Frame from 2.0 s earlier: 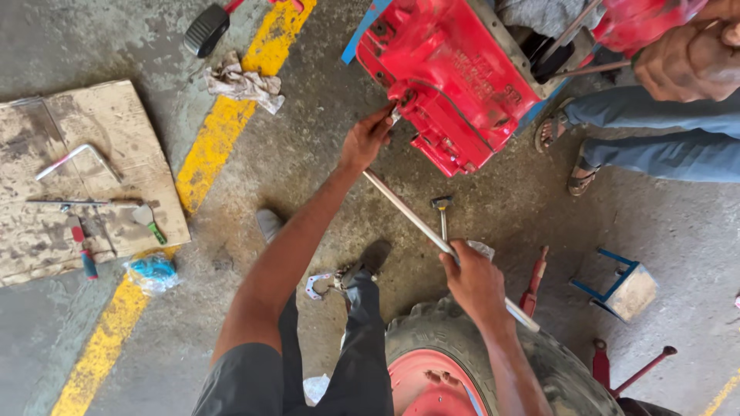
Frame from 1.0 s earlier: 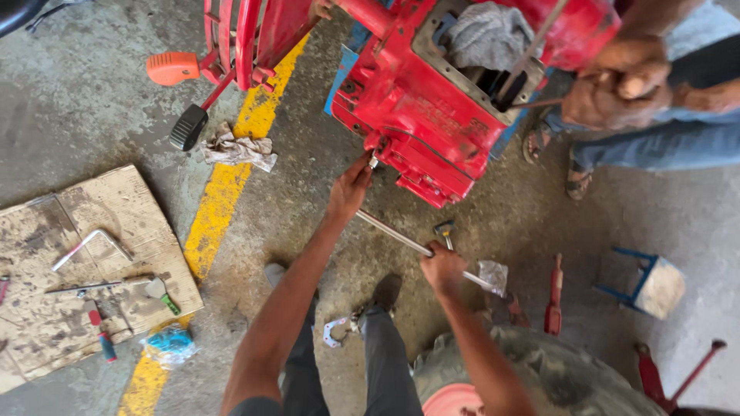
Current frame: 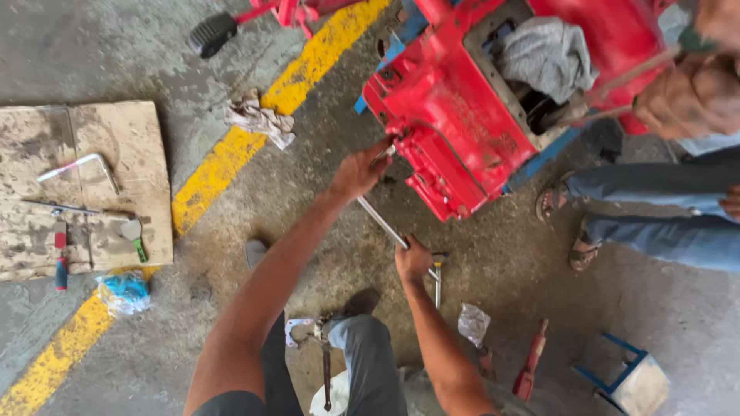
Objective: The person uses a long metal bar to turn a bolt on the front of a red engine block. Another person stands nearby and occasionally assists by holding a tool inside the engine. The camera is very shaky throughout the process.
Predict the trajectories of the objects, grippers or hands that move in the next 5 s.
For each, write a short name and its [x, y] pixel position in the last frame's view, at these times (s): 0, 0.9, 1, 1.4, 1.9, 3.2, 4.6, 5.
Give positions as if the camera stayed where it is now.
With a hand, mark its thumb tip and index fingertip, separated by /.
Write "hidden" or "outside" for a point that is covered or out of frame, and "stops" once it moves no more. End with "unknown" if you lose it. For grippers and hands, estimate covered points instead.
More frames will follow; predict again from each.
long L-shaped metal socket wrench: [380, 221] [405, 242] [404, 236] [411, 232] [390, 207] [421, 244] [408, 229] [414, 229]
left hand: [390, 159]/[392, 136] [407, 148]/[411, 132] [407, 147]/[414, 128] [413, 150]/[414, 140] [407, 157]/[412, 129] [413, 145]/[413, 134] [414, 150]/[405, 146] [436, 143]/[427, 119]
right hand: [394, 224]/[400, 229] [427, 283]/[438, 284] [424, 271]/[434, 271] [435, 257]/[438, 253] [400, 202]/[398, 196] [447, 273]/[451, 267] [432, 249]/[434, 245] [432, 254]/[440, 243]

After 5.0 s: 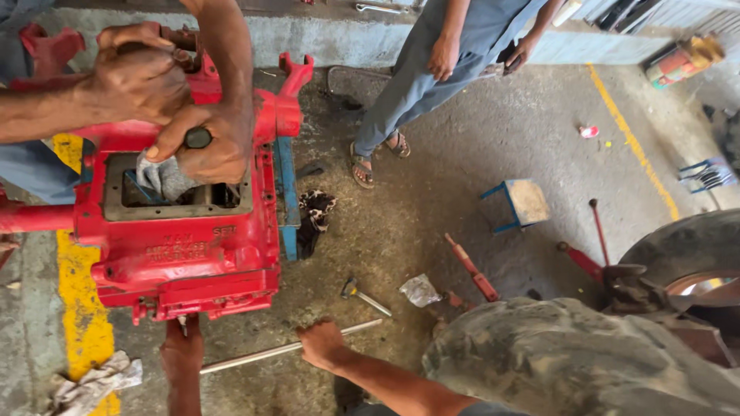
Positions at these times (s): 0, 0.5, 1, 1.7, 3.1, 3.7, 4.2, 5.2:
long L-shaped metal socket wrench: [261, 355] [258, 353] [255, 351] [245, 359] [285, 362] [295, 348] stops
left hand: [195, 293]/[172, 283] [198, 298]/[179, 290] [194, 303]/[177, 303] [183, 306]/[173, 301] [214, 300]/[220, 287] [218, 292]/[224, 282] [217, 310]/[227, 305] [205, 320]/[219, 323]
right hand: [297, 348]/[294, 334] [298, 342]/[294, 330] [279, 338]/[273, 331] [267, 345]/[260, 337] [323, 366]/[323, 354] [344, 347]/[337, 335] [332, 341]/[337, 332] [317, 338]/[326, 330]

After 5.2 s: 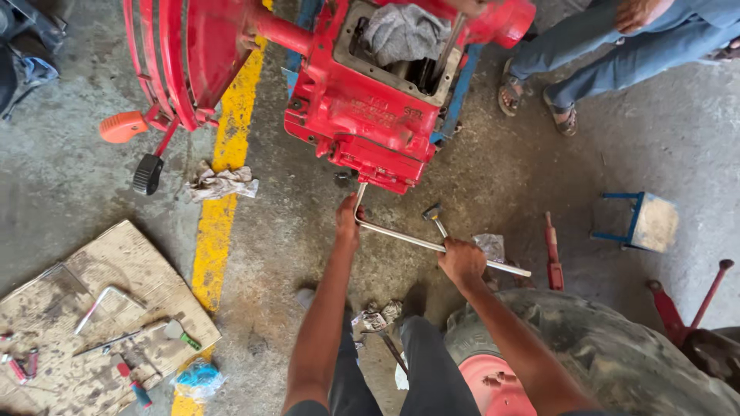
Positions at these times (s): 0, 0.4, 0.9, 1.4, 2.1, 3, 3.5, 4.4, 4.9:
long L-shaped metal socket wrench: [414, 240] [413, 242] [410, 241] [408, 242] [440, 268] [439, 260] [443, 255] [431, 252] [426, 250]
left hand: [355, 182]/[362, 189] [353, 182]/[360, 192] [353, 184]/[359, 195] [355, 188]/[356, 192] [389, 198]/[387, 185] [410, 196]/[410, 208] [404, 194]/[413, 207] [393, 193]/[387, 186] [389, 192]/[386, 185]
right hand: [435, 242]/[444, 240] [433, 244]/[441, 241] [430, 240]/[439, 237] [426, 243]/[435, 241] [459, 280]/[461, 265] [470, 279]/[470, 267] [495, 243]/[500, 243] [480, 231]/[475, 230] [471, 229]/[465, 229]

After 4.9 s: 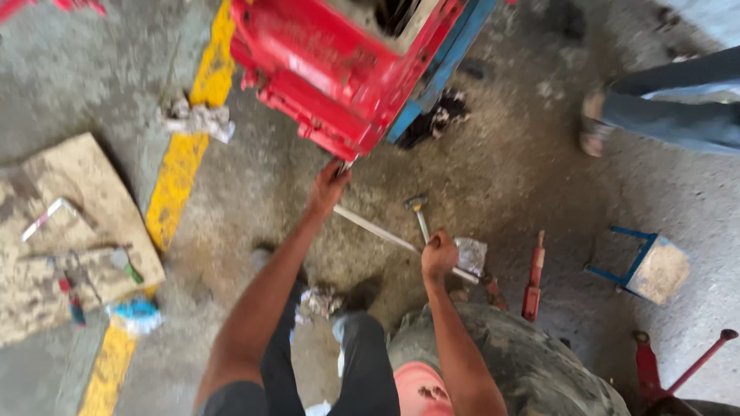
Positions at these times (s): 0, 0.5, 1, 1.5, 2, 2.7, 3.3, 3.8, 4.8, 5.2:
long L-shaped metal socket wrench: [383, 233] [379, 229] [386, 236] [414, 262] [406, 266] [396, 253] [395, 239] [401, 253] [387, 244] [387, 240]
left hand: [357, 160]/[356, 152] [356, 152]/[359, 139] [351, 160]/[346, 151] [360, 159]/[359, 166] [365, 166]/[365, 180] [353, 173]/[350, 178] [358, 164]/[349, 154] [345, 152]/[343, 157] [346, 168]/[349, 177] [345, 171]/[339, 169]
right hand: [437, 221]/[431, 220] [435, 211]/[429, 211] [402, 231]/[404, 244] [425, 285]/[431, 272] [432, 293]/[442, 281] [428, 261]/[433, 261] [413, 234]/[424, 233] [416, 275]/[432, 273] [420, 253]/[424, 251] [405, 238]/[413, 238]

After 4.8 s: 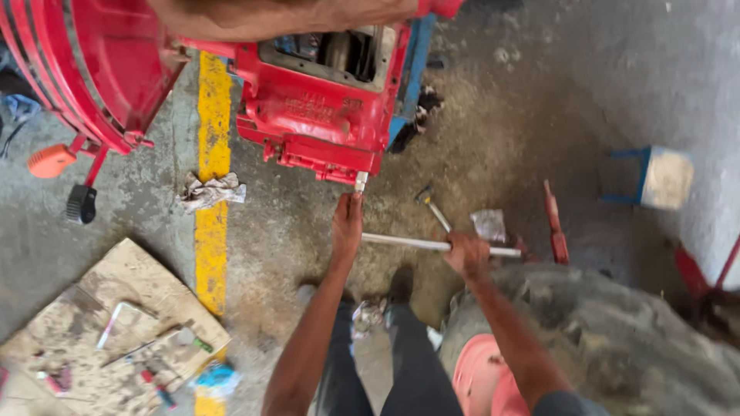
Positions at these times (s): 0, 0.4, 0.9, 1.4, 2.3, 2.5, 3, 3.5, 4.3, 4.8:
long L-shaped metal socket wrench: [412, 243] [410, 239] [401, 233] [392, 251] [404, 240] [402, 238] [393, 234] [389, 230] [373, 227] [365, 227]
left hand: [356, 193]/[360, 199] [355, 195]/[350, 195] [354, 189]/[341, 182] [332, 191]/[321, 186] [338, 169]/[335, 181] [336, 172]/[335, 176] [329, 169]/[321, 168] [325, 167]/[313, 160] [302, 163]/[301, 172] [304, 169]/[301, 172]
right hand: [441, 240]/[445, 237] [425, 232]/[431, 230] [414, 227]/[419, 223] [416, 259]/[429, 254] [445, 245]/[448, 241] [442, 245]/[445, 240] [424, 237]/[430, 233] [412, 236]/[420, 229] [403, 238]/[414, 235] [398, 231]/[401, 226]

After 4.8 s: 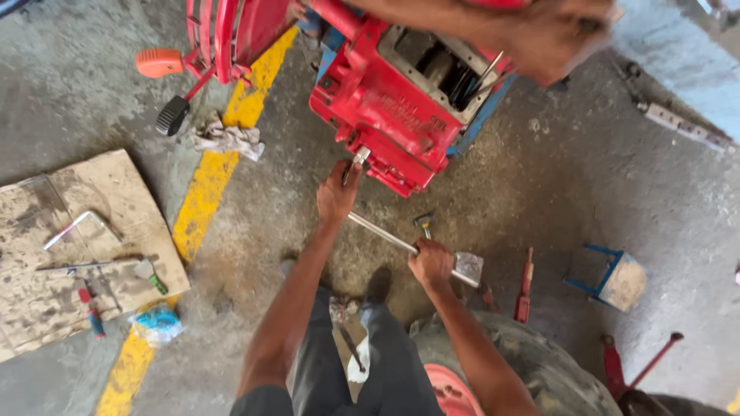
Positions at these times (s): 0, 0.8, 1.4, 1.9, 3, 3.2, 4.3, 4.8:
long L-shaped metal socket wrench: [387, 236] [377, 227] [377, 236] [390, 235] [386, 232] [383, 230] [381, 231] [364, 219]
left hand: [358, 164]/[350, 165] [356, 156]/[349, 145] [344, 146]/[348, 132] [353, 140]/[360, 134] [343, 142]/[347, 162] [342, 141]/[347, 166] [352, 152]/[351, 148] [351, 152]/[349, 148]
right hand: [412, 250]/[417, 247] [397, 251]/[408, 247] [402, 261]/[412, 258] [421, 266]/[429, 258] [413, 250]/[420, 250] [410, 248]/[416, 247] [396, 246]/[408, 246] [378, 227]/[385, 231]

